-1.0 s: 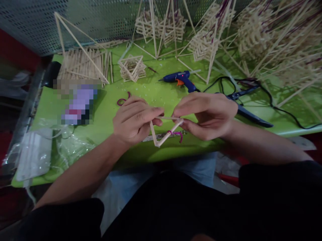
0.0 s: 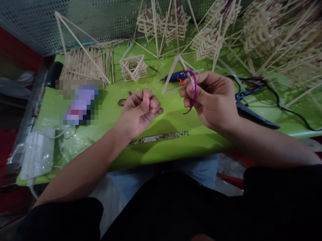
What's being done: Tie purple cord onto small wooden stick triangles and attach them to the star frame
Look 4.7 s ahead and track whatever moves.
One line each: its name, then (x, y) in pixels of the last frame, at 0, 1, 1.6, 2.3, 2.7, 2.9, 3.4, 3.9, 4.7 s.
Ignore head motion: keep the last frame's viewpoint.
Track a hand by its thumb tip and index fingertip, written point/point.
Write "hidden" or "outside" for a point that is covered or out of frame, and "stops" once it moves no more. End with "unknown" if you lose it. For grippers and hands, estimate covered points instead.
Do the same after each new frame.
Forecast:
small wooden stick triangle with purple cord: (177, 76) (201, 64) (184, 70) (168, 90) (174, 80) (170, 86) (162, 99) (161, 106) (166, 89)
left hand: (156, 101)/(146, 103) (184, 119)/(184, 119) (174, 114)/(174, 116) (166, 104)/(161, 107) (149, 90)/(150, 96) (147, 90)/(144, 79) (154, 96)/(158, 91) (160, 96)/(156, 98) (163, 101)/(160, 99)
right hand: (184, 81)/(188, 87) (195, 72)/(193, 76) (186, 76)/(186, 85) (175, 95)/(182, 99) (180, 86)/(187, 92) (178, 89)/(184, 93) (170, 100)/(176, 102) (167, 108)/(174, 109) (172, 96)/(179, 98)

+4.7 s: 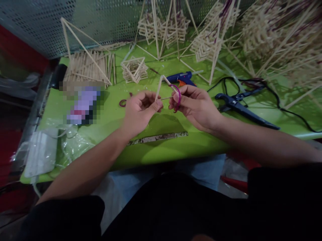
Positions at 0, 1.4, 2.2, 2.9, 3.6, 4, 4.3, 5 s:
small wooden stick triangle with purple cord: (165, 90) (158, 105) (176, 81) (179, 79) (177, 89) (168, 106) (172, 92) (194, 68)
short purple cord: (123, 102) hidden (131, 100) (118, 88) (143, 93) (154, 104) (158, 105) (175, 93)
short purple cord: (123, 104) hidden (131, 100) (120, 91) (142, 94) (152, 101) (150, 98) (106, 101)
left hand: (163, 102)/(159, 100) (155, 92)/(150, 94) (128, 102)/(134, 101) (120, 73)/(109, 67) (145, 85)/(143, 87) (156, 96)/(148, 89) (146, 90)/(135, 85) (98, 92)/(96, 87)
right hand: (170, 96)/(178, 98) (157, 108)/(161, 108) (173, 92)/(176, 97) (176, 89)/(177, 96) (171, 100)/(171, 104) (163, 118)/(160, 116) (167, 103)/(170, 103) (187, 79)/(187, 86)

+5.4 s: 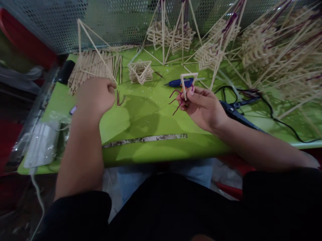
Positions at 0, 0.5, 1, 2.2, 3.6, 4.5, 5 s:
small wooden stick triangle with purple cord: (188, 83) (172, 99) (170, 103) (171, 108) (163, 116) (168, 121) (171, 121)
short purple cord: (175, 94) (168, 111) (159, 114) (169, 107) (170, 112) stops
left hand: (123, 88)/(117, 87) (169, 111)/(169, 108) (144, 84)/(136, 101) (165, 107)/(161, 114) (168, 100)/(161, 114) (178, 120)/(168, 121) (173, 117)/(167, 114)
right hand: (184, 92)/(186, 97) (173, 106)/(173, 109) (170, 110)/(171, 113) (179, 94)/(176, 99) (171, 111)/(173, 111) (172, 113)/(173, 113) (169, 116)/(172, 114)

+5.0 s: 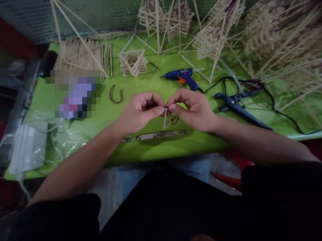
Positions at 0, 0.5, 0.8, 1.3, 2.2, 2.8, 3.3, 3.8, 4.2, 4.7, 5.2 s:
small wooden stick triangle with purple cord: (168, 117) (173, 119) (173, 118) (174, 119) (163, 113) (158, 112) (158, 113) (159, 114) (162, 115) stops
short purple cord: (166, 108) (165, 115) (167, 115) (169, 111) (168, 103) (168, 102) (164, 106) (163, 109) (166, 109) (165, 104) (165, 108)
left hand: (170, 114)/(164, 110) (170, 116)/(164, 121) (171, 118)/(164, 121) (163, 119)/(161, 122) (151, 112)/(150, 115) (153, 110)/(150, 112) (156, 102)/(154, 110) (162, 104)/(160, 106) (170, 114)/(168, 110) (171, 111)/(162, 109) (171, 109)/(160, 103)
right hand: (166, 112)/(169, 110) (166, 113)/(166, 115) (167, 114)/(166, 115) (169, 105)/(171, 107) (180, 93)/(185, 97) (176, 95)/(181, 95) (172, 102)/(174, 105) (168, 111)/(170, 112) (169, 109)/(168, 109) (161, 119)/(163, 104) (166, 112)/(166, 118)

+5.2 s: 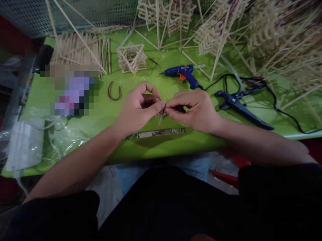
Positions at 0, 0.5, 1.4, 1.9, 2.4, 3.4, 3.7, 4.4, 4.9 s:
small wooden stick triangle with purple cord: (162, 113) (165, 110) (165, 109) (162, 112) (165, 108) (163, 109) (162, 106) (159, 100) (157, 99)
short purple cord: (165, 106) (168, 101) (166, 104) (163, 103) (165, 101) (164, 100) (163, 98) (163, 100) (164, 101)
left hand: (170, 106)/(159, 101) (164, 106)/(167, 104) (163, 106)/(168, 106) (170, 98)/(159, 111) (167, 100)/(164, 105) (165, 94)/(163, 103) (165, 88)/(160, 100) (160, 85)/(150, 98) (160, 86)/(151, 97)
right hand: (165, 110)/(165, 116) (168, 108)/(170, 112) (160, 114)/(165, 110) (166, 105)/(165, 111) (168, 103)/(167, 108) (159, 103)/(166, 107) (164, 99)/(165, 103) (169, 108)/(166, 110) (172, 102)/(173, 108)

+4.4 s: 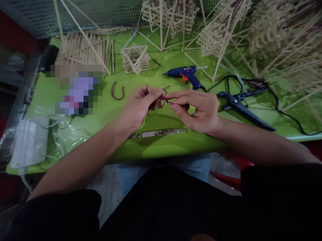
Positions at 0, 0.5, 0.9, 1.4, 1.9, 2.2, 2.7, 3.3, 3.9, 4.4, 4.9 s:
small wooden stick triangle with purple cord: (163, 100) (161, 99) (164, 105) (165, 106) (171, 105) (170, 103) (168, 100) (170, 98) (171, 97) (173, 98) (170, 98)
short purple cord: (167, 100) (167, 101) (173, 99) (167, 102) (172, 106) (171, 106) (167, 108) (170, 106) (170, 104) (171, 104) (174, 100)
left hand: (164, 86)/(153, 98) (164, 86)/(155, 97) (172, 94)/(159, 101) (174, 100)/(161, 101) (178, 113)/(170, 105) (173, 112)/(170, 106) (169, 109)/(167, 102) (177, 109)/(168, 105) (177, 110)/(172, 105) (172, 109)/(174, 105) (177, 109)/(172, 107)
right hand: (172, 108)/(170, 110) (175, 102)/(176, 108) (183, 92)/(186, 103) (172, 112)/(174, 98) (172, 109)/(175, 110) (174, 107)/(173, 111) (169, 108)/(167, 110) (173, 105)/(173, 108) (172, 105)/(171, 108) (166, 105)/(177, 110) (170, 107)/(173, 108)

